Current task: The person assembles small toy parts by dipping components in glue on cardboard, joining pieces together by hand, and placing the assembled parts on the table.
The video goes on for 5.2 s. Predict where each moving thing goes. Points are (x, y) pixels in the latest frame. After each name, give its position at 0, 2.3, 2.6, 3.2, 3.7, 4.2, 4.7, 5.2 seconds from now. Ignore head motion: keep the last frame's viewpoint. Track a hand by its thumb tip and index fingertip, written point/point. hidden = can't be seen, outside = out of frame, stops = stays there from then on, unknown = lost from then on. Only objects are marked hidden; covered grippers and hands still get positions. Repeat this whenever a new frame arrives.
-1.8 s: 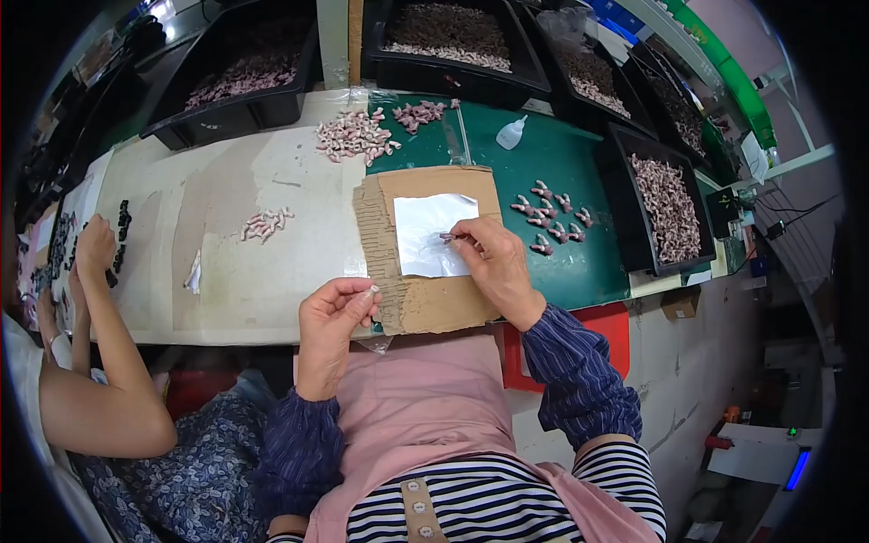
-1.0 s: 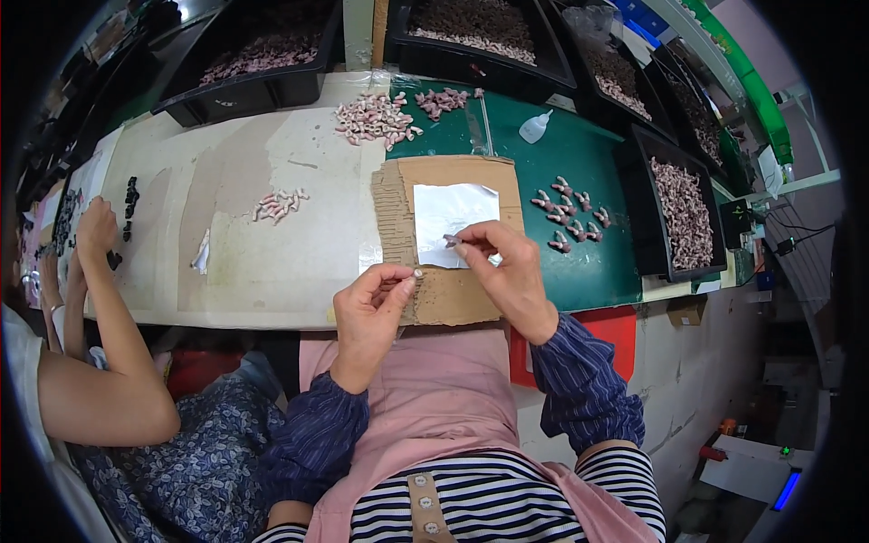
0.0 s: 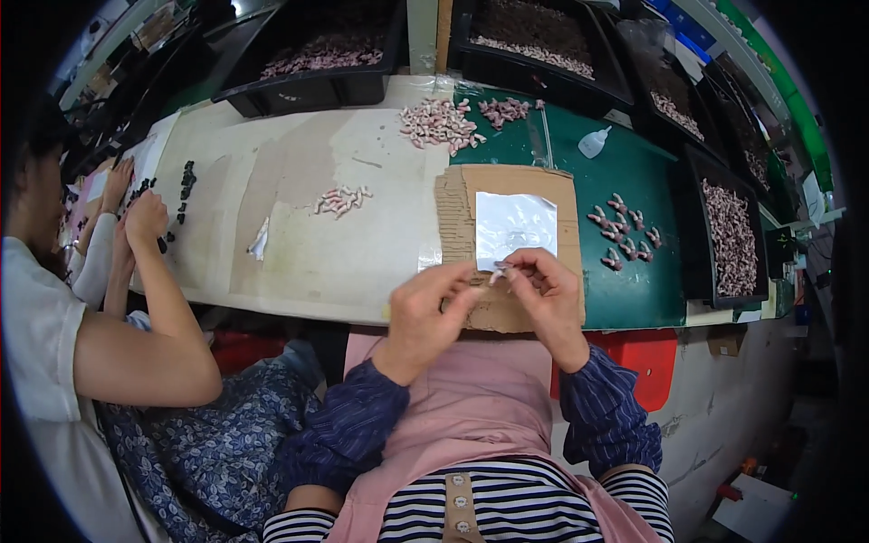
mauve toy body: (502, 267) (489, 280) (487, 291) (487, 301) (635, 231) hidden hidden hidden
pink and white toy limb: (494, 277) (488, 294) (481, 306) (477, 311) (626, 232) hidden hidden hidden
pink and white toy limb: hidden (478, 282) (478, 292) (479, 300) hidden hidden hidden hidden
mauve toy body: hidden hidden hidden hidden hidden hidden (494, 114) (517, 148)
left hand: (469, 285)/(465, 270) (475, 279)/(476, 277) (475, 288)/(472, 284) (471, 295)/(471, 289) (450, 276)/(456, 260) (427, 272)/(432, 256) (439, 275)/(441, 262) (344, 222)/(341, 210)
right hand: (508, 273)/(506, 264) (496, 284)/(499, 271) (492, 295)/(494, 282) (500, 300)/(492, 293) (639, 234)/(644, 234) (615, 207)/(615, 195) (496, 122)/(506, 118) (519, 153)/(519, 149)

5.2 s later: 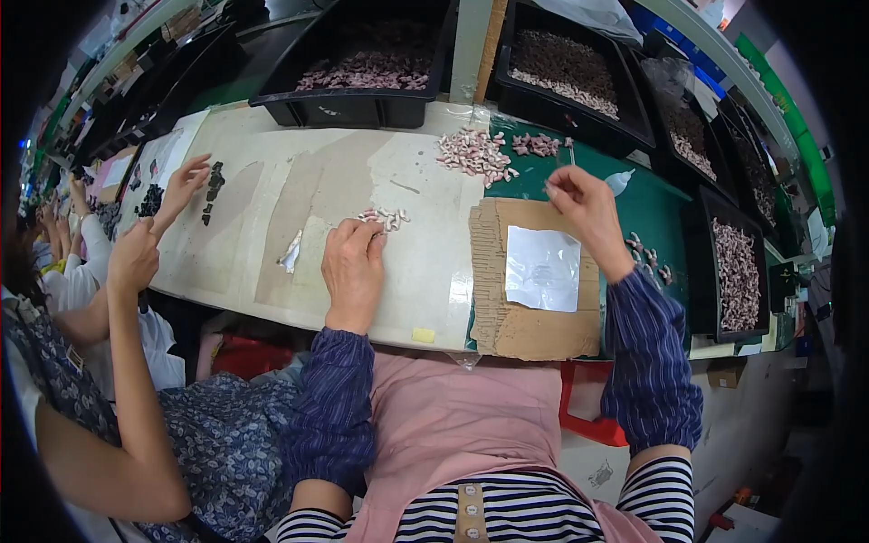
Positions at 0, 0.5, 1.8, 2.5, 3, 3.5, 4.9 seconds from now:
mauve toy body: (550, 186) (550, 266) (514, 305) (555, 279) (554, 276) (563, 275) (549, 277)
pink and white toy limb: (379, 227) (437, 282) (501, 311) (547, 290) (547, 287) (556, 287) (546, 288)
pink and white toy limb: hidden hidden hidden hidden hidden (459, 165) (497, 269)
left hand: (379, 241)/(377, 229) (429, 276)/(434, 273) (493, 317)/(495, 307) (455, 212)/(455, 204) (459, 170)/(457, 166) (449, 171)/(454, 164) (487, 274)/(488, 263)
right hand: (552, 190)/(552, 187) (556, 271)/(559, 263) (520, 314)/(525, 306) (559, 284)/(560, 274) (561, 282)/(563, 271) (569, 280)/(571, 271) (554, 276)/(556, 269)

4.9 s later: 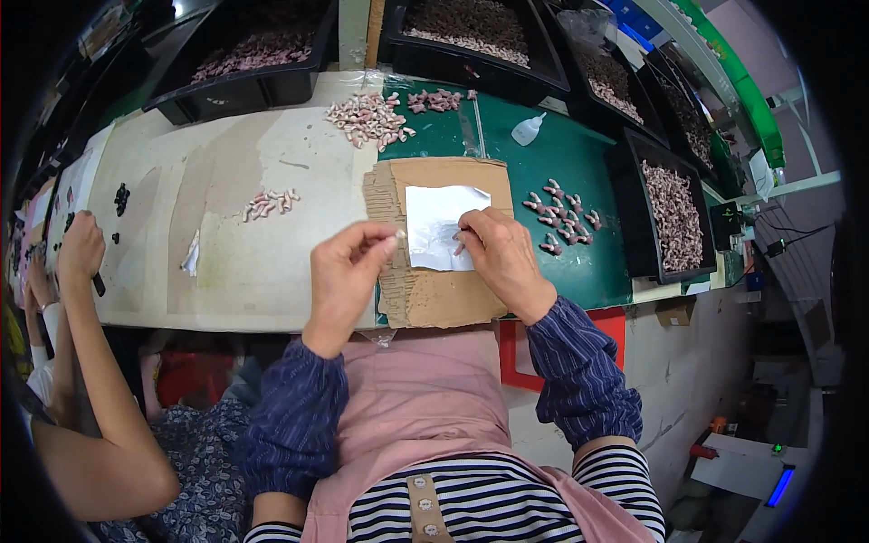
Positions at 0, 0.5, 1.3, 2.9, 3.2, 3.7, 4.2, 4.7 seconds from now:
mauve toy body: (460, 236) (456, 235) (440, 276) (541, 238) hidden hidden hidden hidden
pink and white toy limb: (459, 248) (454, 251) (438, 291) (528, 235) hidden hidden hidden hidden
pink and white toy limb: (399, 236) (408, 265) (432, 278) (534, 228) hidden hidden hidden hidden
bunch of assembled toys: (562, 216) (562, 216) (562, 216) (562, 216) (566, 210) (607, 223) (590, 205) (590, 205)
left hand: (389, 243)/(390, 232) (402, 272)/(403, 261) (419, 284)/(422, 275) (404, 293)/(407, 284) (393, 293)/(397, 285) (337, 267)/(338, 260) (342, 269)/(343, 260) (241, 225)/(238, 216)
right hand: (466, 235)/(466, 227) (466, 229)/(465, 226) (445, 278)/(448, 266) (541, 245)/(547, 232) (520, 220)/(522, 190) (552, 183)/(559, 159) (420, 118)/(413, 109) (462, 131)/(466, 126)

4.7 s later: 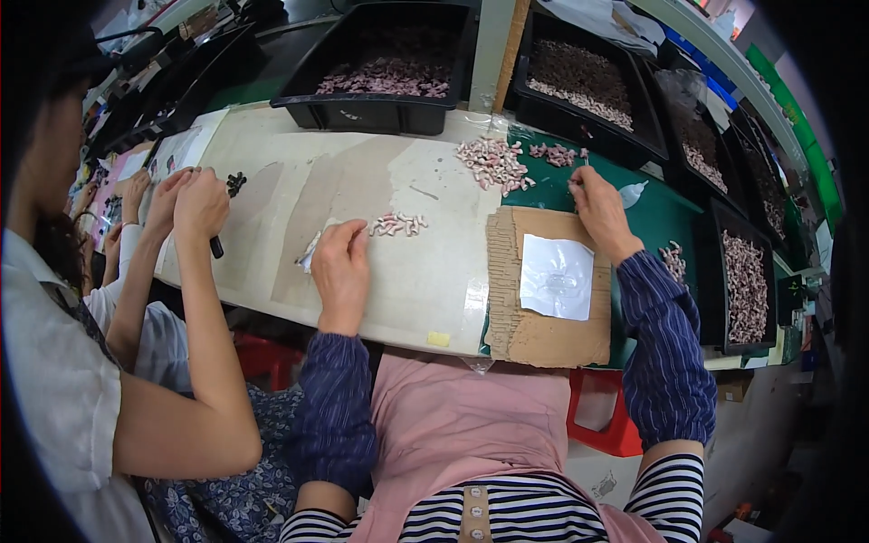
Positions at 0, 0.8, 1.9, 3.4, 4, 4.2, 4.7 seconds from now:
mauve toy body: (576, 181) (590, 286) (556, 272) (569, 291) (567, 286) (563, 280) (561, 275)
pink and white toy limb: hidden (481, 303) (513, 306) (561, 301) (566, 297) (560, 293) (557, 286)
pink and white toy limb: hidden hidden hidden hidden (473, 179) (495, 246) (510, 301)
left hand: (362, 235)/(361, 226) (469, 292)/(473, 296) (503, 309)/(506, 302) (483, 224)/(483, 214) (475, 192)/(474, 186) (493, 248)/(492, 240) (506, 306)/(508, 294)
right hand: (573, 187)/(577, 182) (594, 285)/(592, 275) (566, 279)/(567, 274) (573, 298)/(572, 290) (575, 288)/(577, 278) (572, 281)/(572, 273) (571, 272)/(570, 271)

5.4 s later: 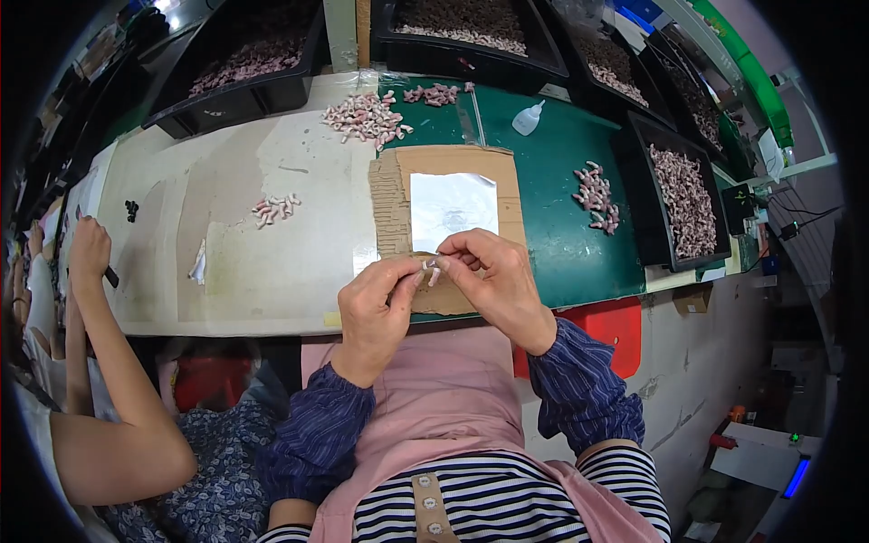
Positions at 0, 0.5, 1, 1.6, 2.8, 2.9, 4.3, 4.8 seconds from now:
mauve toy body: (440, 262) (435, 279) (585, 210) hidden hidden hidden hidden hidden
pink and white toy limb: (433, 277) (431, 295) hidden hidden hidden hidden hidden hidden
mauve toy body: hidden hidden hidden hidden (474, 211) (466, 212) (447, 231) (434, 257)
pink and white toy limb: hidden hidden hidden hidden (287, 242) (284, 244) (417, 263) (426, 264)
left hand: (414, 275)/(414, 263) (415, 291)/(424, 284) (384, 259)/(387, 250) (360, 261)/(361, 253) (275, 254)/(277, 242) (275, 257)/(278, 245) (409, 270)/(409, 262) (418, 276)/(418, 264)
right hand: (445, 260)/(445, 249) (445, 279)/(443, 269) (584, 218)/(586, 214) (456, 114)/(452, 108) (477, 215)/(471, 204) (472, 218)/(465, 206) (460, 234)/(458, 225) (442, 263)/(443, 255)

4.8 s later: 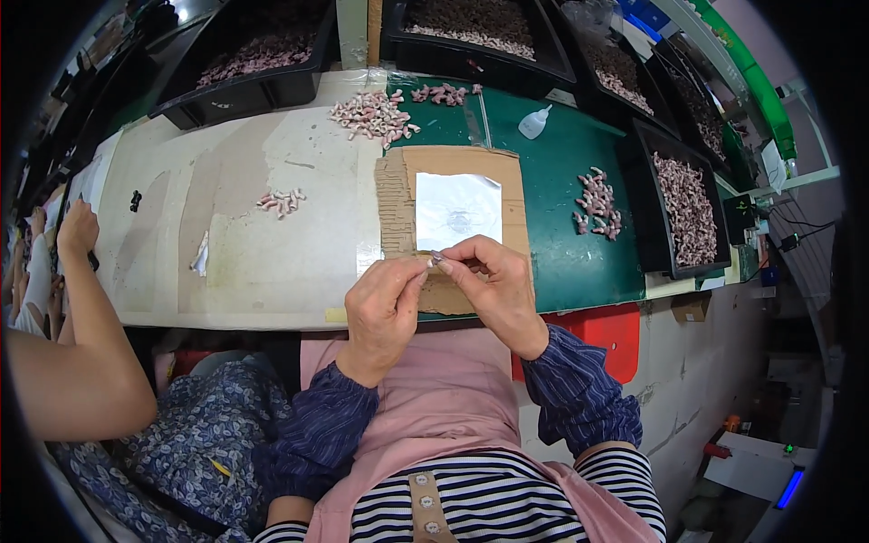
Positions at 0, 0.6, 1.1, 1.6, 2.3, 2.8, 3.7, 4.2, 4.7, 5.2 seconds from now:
mauve toy body: (437, 257) (466, 230) (471, 220) (465, 217) (443, 246) (441, 265) (516, 244) (569, 204) hidden hidden
pink and white toy limb: (429, 263) (460, 243) (469, 233) (464, 229) (443, 261) (439, 281) (505, 254) hidden hidden hidden
pink and white toy limb: hidden hidden (343, 122) (395, 218) (422, 251) (433, 269) (509, 244) (564, 196) hidden hidden
left hand: (420, 274)/(421, 263) (394, 221)/(392, 214) (351, 135)/(344, 133) (390, 222)/(390, 216) (415, 261)/(414, 252) (417, 279)/(427, 271) (442, 286)/(446, 277) (388, 271)/(389, 262) (390, 272)/(390, 263) (349, 257)/(345, 245)
right hand: (445, 263)/(446, 255) (471, 236)/(468, 225) (482, 221)/(484, 211) (474, 213)/(474, 211) (453, 244)/(453, 233) (446, 265)/(447, 253) (522, 251)/(521, 242) (573, 217)/(573, 210) (489, 95)/(479, 79) (477, 108)/(481, 98)

